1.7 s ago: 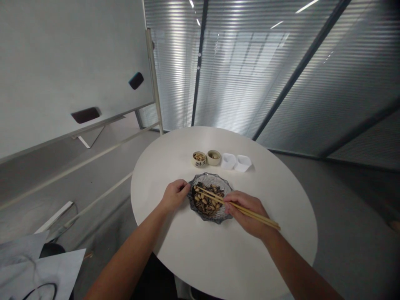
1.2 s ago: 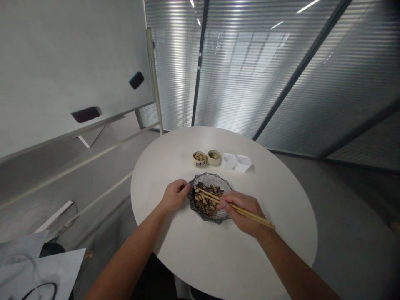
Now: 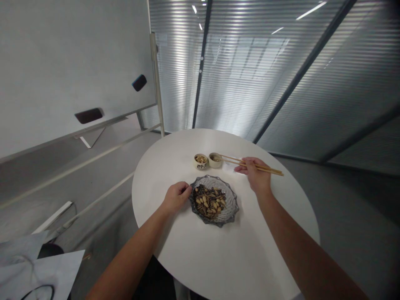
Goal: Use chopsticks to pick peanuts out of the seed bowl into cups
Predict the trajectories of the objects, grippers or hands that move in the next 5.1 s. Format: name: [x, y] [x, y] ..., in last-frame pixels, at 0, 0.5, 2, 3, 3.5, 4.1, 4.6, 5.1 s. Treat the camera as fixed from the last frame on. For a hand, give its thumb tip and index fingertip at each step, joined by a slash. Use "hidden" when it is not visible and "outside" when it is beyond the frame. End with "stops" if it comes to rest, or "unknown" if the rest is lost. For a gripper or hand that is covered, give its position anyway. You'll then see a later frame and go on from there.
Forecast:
pair of wooden chopsticks: [250, 164] [240, 200] [247, 159] [255, 198] [254, 206] [268, 208] [257, 206] [248, 204]
right hand: [245, 157]/[243, 160] [234, 192]/[228, 197] [241, 149]/[240, 155] [247, 188]/[243, 195] [245, 196]/[244, 206] [252, 197]/[249, 201] [244, 197]/[241, 201] [235, 197]/[234, 203]

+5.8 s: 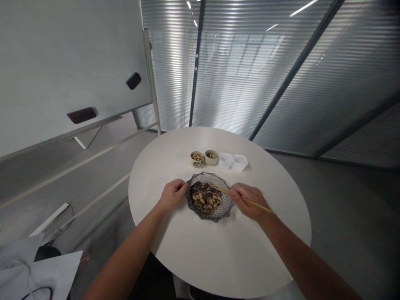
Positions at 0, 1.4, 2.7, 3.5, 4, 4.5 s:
pair of wooden chopsticks: [241, 198] [252, 164] [246, 199] [244, 202] [242, 205] [261, 184]
tan peanut: hidden hidden hidden hidden [212, 189] [221, 166]
right hand: [232, 191]/[232, 199] [248, 155]/[244, 160] [242, 189]/[236, 195] [236, 194]/[232, 199] [233, 196]/[228, 202] [256, 171]/[246, 175]

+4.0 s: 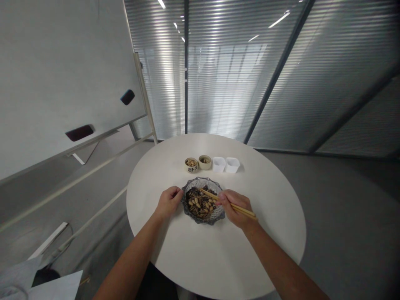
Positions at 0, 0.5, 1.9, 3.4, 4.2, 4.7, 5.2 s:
pair of wooden chopsticks: [229, 204] [243, 183] [235, 205] [235, 162] [233, 193] [230, 210] [225, 210]
tan peanut: [202, 192] [208, 170] hidden hidden hidden hidden hidden
right hand: [220, 196]/[217, 203] [238, 171]/[231, 177] [228, 197]/[224, 203] [232, 153]/[230, 160] [231, 183]/[227, 190] [224, 201]/[221, 206] [216, 200]/[214, 206]

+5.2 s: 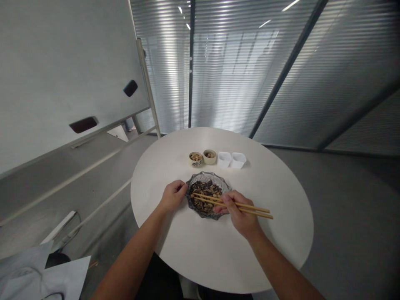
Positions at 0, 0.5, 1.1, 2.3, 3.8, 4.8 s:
pair of wooden chopsticks: [233, 206] [230, 213] [229, 217] [252, 170] [249, 229] [264, 188]
tan peanut: hidden hidden [191, 194] [214, 161] hidden hidden
tan peanut: hidden hidden hidden hidden [206, 197] [213, 168]
right hand: [224, 195]/[221, 201] [220, 204]/[217, 209] [220, 207]/[213, 214] [251, 159]/[243, 165] [241, 217]/[233, 215] [259, 176]/[250, 180]

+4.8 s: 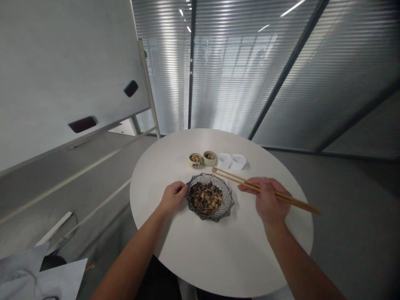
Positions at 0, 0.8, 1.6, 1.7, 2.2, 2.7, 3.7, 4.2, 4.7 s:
pair of wooden chopsticks: [266, 191] [244, 160] [245, 203] [245, 203] [241, 204] [238, 203] [236, 203] [237, 202] [241, 199]
right hand: [261, 178]/[252, 182] [242, 150]/[234, 157] [244, 192]/[233, 199] [244, 193]/[233, 200] [237, 195]/[229, 201] [233, 195]/[227, 203] [230, 194]/[226, 203] [231, 193]/[227, 202] [241, 187]/[234, 197]

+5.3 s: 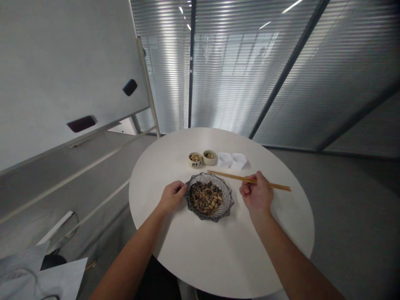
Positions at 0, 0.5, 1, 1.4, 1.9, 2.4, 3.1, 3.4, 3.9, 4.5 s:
pair of wooden chopsticks: [250, 180] [242, 156] [260, 171] [269, 207] [261, 208] [265, 211] [251, 160] [235, 157] [259, 178] [257, 197]
tan peanut: [209, 172] [213, 154] hidden hidden hidden hidden hidden hidden hidden hidden
tan peanut: hidden hidden hidden hidden [217, 198] [219, 195] [213, 151] hidden hidden hidden
right hand: [258, 169]/[251, 178] [243, 147]/[238, 153] [261, 160]/[252, 168] [258, 196]/[251, 204] [250, 197]/[246, 207] [252, 197]/[247, 208] [257, 150]/[247, 158] [233, 148]/[230, 155] [253, 167]/[246, 174] [242, 192]/[246, 201]

